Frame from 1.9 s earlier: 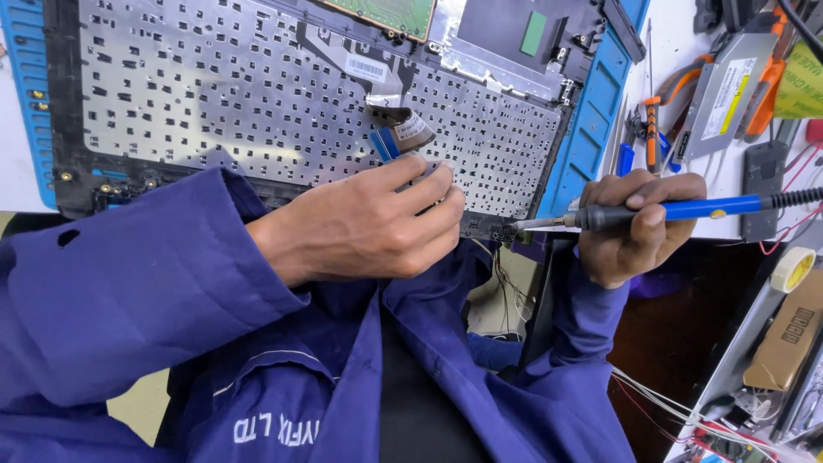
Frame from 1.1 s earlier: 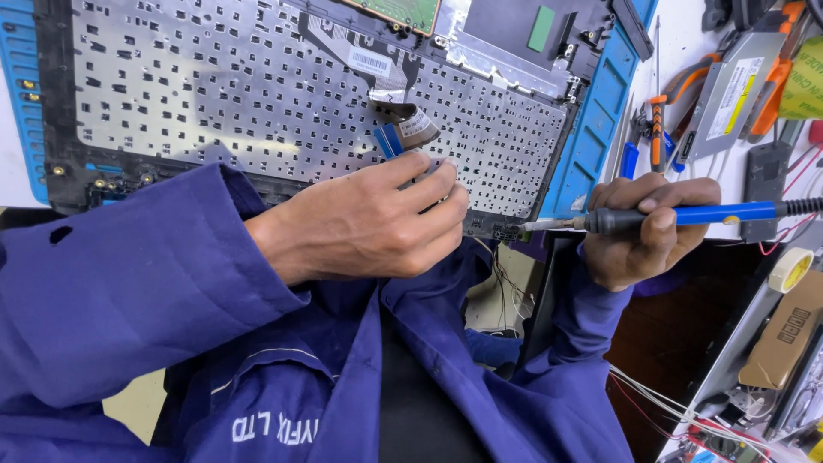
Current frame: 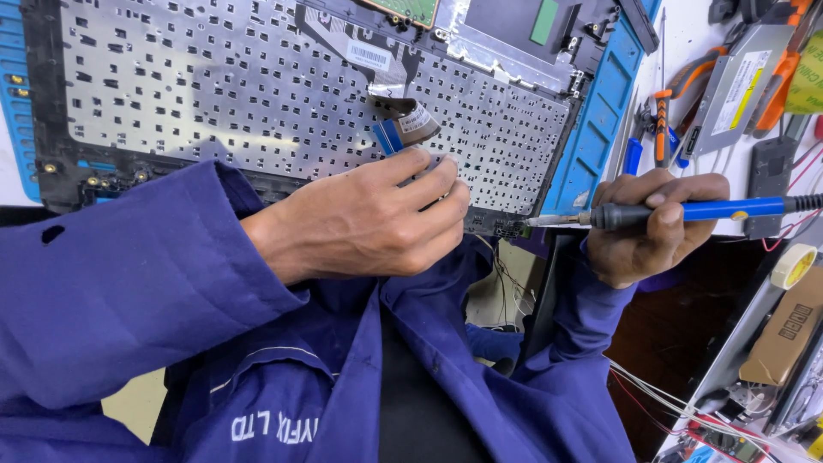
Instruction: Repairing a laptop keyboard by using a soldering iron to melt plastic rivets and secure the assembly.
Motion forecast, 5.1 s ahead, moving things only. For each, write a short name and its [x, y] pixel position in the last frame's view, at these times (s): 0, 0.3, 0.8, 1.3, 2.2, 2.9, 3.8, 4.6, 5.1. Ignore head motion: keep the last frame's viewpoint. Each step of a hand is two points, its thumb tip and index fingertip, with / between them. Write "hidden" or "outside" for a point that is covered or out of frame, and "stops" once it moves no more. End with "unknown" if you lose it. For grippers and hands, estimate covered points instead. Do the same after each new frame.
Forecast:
blue soldering iron: [684, 212] [683, 209] [680, 208] [682, 196] [657, 203] [661, 209] stops
left hand: [453, 208]/[441, 210] [453, 210]/[439, 211] [457, 210]/[449, 208] [467, 249]/[476, 230] [422, 260]/[459, 224] [423, 265]/[461, 224] [414, 263]/[453, 222] [408, 258]/[446, 217] [408, 258]/[446, 214]
right hand: [667, 200]/[664, 204] [664, 201]/[660, 201] [664, 197]/[656, 200] [659, 194]/[644, 194] [645, 208]/[633, 201] [651, 213]/[636, 208] stops

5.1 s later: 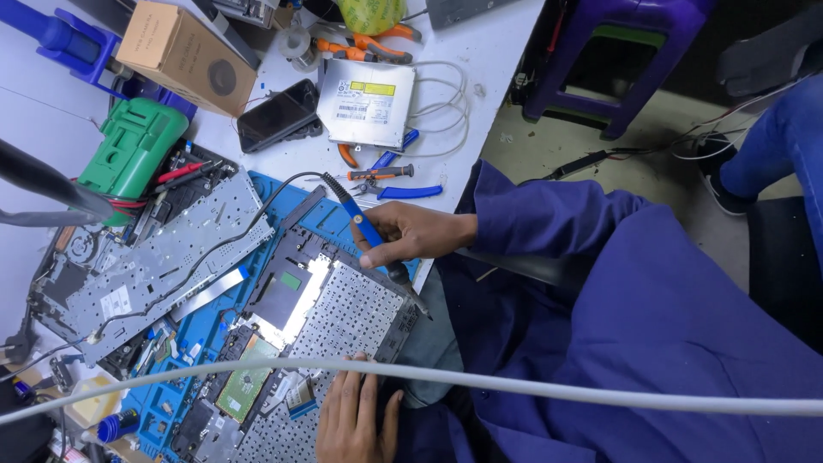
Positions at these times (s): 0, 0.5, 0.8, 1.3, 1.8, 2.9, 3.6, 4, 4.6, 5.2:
left hand: [401, 393]/[374, 360] [400, 391]/[373, 357] [401, 389]/[374, 360] [399, 388]/[374, 359] [394, 387]/[375, 362] [401, 388]/[376, 357] [401, 391]/[376, 357] [401, 389]/[376, 357] [385, 380]/[365, 353] [351, 386]/[351, 363]
right hand: [362, 264]/[372, 255] [362, 261]/[373, 254] [359, 256]/[368, 252] [359, 256]/[366, 249] [367, 251]/[373, 247] [360, 248]/[368, 244] [360, 256]/[371, 250] [361, 256]/[372, 249] [365, 246]/[375, 242] [371, 242]/[383, 235]

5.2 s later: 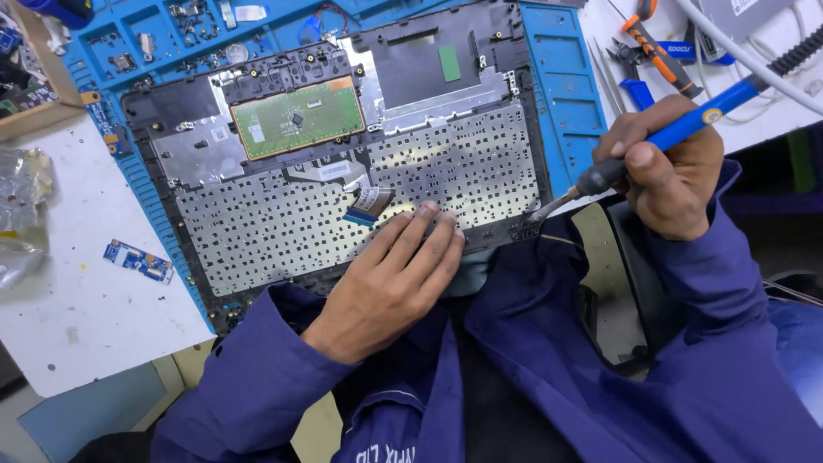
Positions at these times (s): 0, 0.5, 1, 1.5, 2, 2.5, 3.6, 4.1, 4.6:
right hand: [638, 148]/[625, 147] [636, 151]/[622, 149] [636, 153]/[625, 150] [636, 150]/[634, 150] [636, 154]/[631, 151] [644, 150]/[640, 148] [644, 150]/[639, 147] [645, 156]/[640, 149] [647, 157]/[640, 154]

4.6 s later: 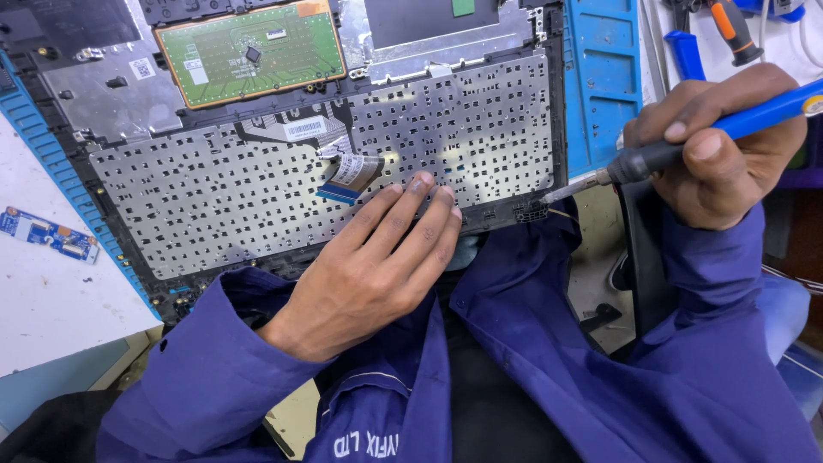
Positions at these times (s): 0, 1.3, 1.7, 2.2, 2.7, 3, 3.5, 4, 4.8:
blue soldering iron: [718, 131] [730, 125] [760, 109] [736, 129] [729, 134] [727, 134] [730, 127] stops
left hand: [443, 235]/[454, 214] [435, 238]/[451, 215] [437, 236]/[451, 215] [432, 238]/[445, 220] [430, 237]/[443, 219] [427, 236]/[441, 217] [427, 234]/[438, 215] stops
right hand: [699, 133]/[686, 126] [704, 127]/[693, 125] [760, 131]/[726, 106] [684, 131]/[709, 121] [700, 136]/[707, 133] [694, 137]/[702, 132] [702, 133]/[706, 124] [699, 133]/[701, 118] [710, 123]/[701, 123]

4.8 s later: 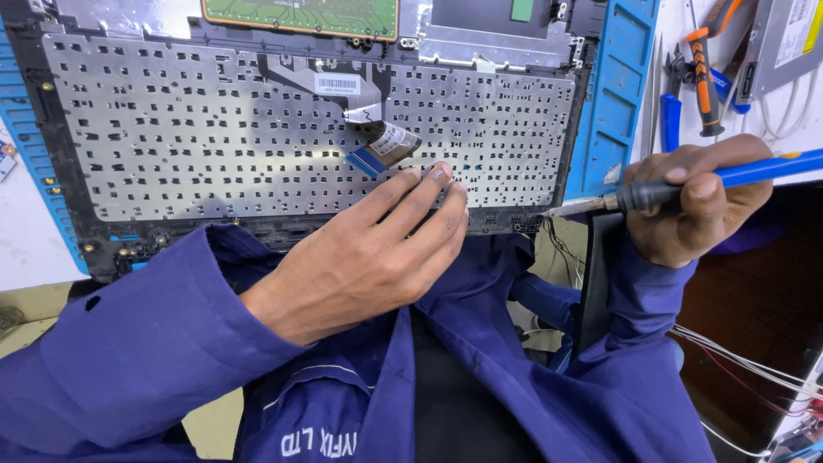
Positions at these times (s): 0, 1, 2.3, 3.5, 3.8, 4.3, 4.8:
right hand: [703, 176]/[688, 175] [695, 175]/[684, 175] [697, 178]/[694, 177] [697, 185]/[695, 180] [698, 182]/[696, 178] [699, 177]/[694, 174] [685, 175]/[699, 184]

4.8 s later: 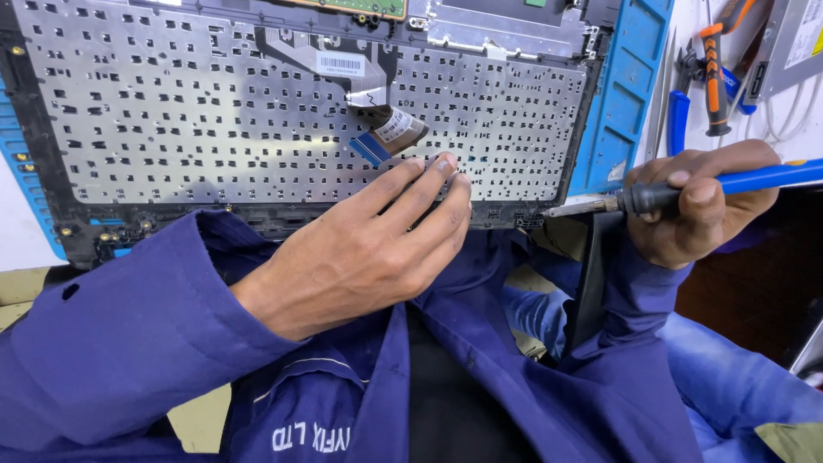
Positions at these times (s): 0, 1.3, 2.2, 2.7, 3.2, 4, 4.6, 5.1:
right hand: [698, 177]/[709, 186] [709, 187]/[702, 175] [712, 200]/[751, 176] [712, 195]/[709, 179] [712, 201]/[708, 182] [721, 193]/[712, 185] [713, 172]/[698, 175] [712, 165]/[696, 170]

